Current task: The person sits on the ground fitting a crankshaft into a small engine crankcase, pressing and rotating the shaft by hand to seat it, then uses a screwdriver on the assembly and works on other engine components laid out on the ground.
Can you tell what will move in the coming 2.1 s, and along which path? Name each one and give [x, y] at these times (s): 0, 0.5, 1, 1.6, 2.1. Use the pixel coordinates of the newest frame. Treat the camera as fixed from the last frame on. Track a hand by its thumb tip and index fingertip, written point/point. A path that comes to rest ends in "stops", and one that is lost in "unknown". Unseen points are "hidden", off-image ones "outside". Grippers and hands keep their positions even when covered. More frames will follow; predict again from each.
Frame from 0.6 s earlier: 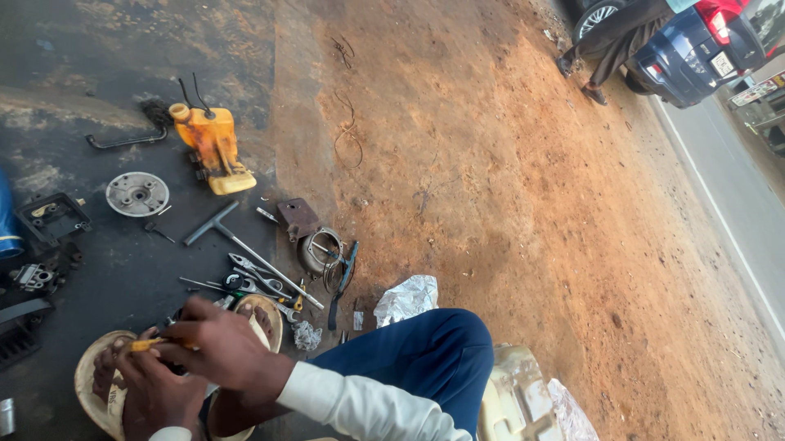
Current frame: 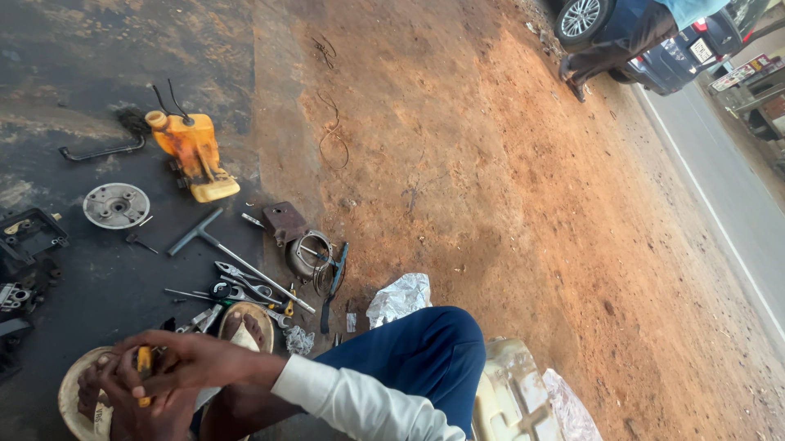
yellow-handled screwdriver: [143, 371] [140, 378] [128, 357] [129, 379] [135, 379]
right hand: [145, 393]/[126, 352] [132, 386]/[130, 358] [133, 382]/[134, 349] [129, 395]/[119, 366] [127, 394]/[126, 356]

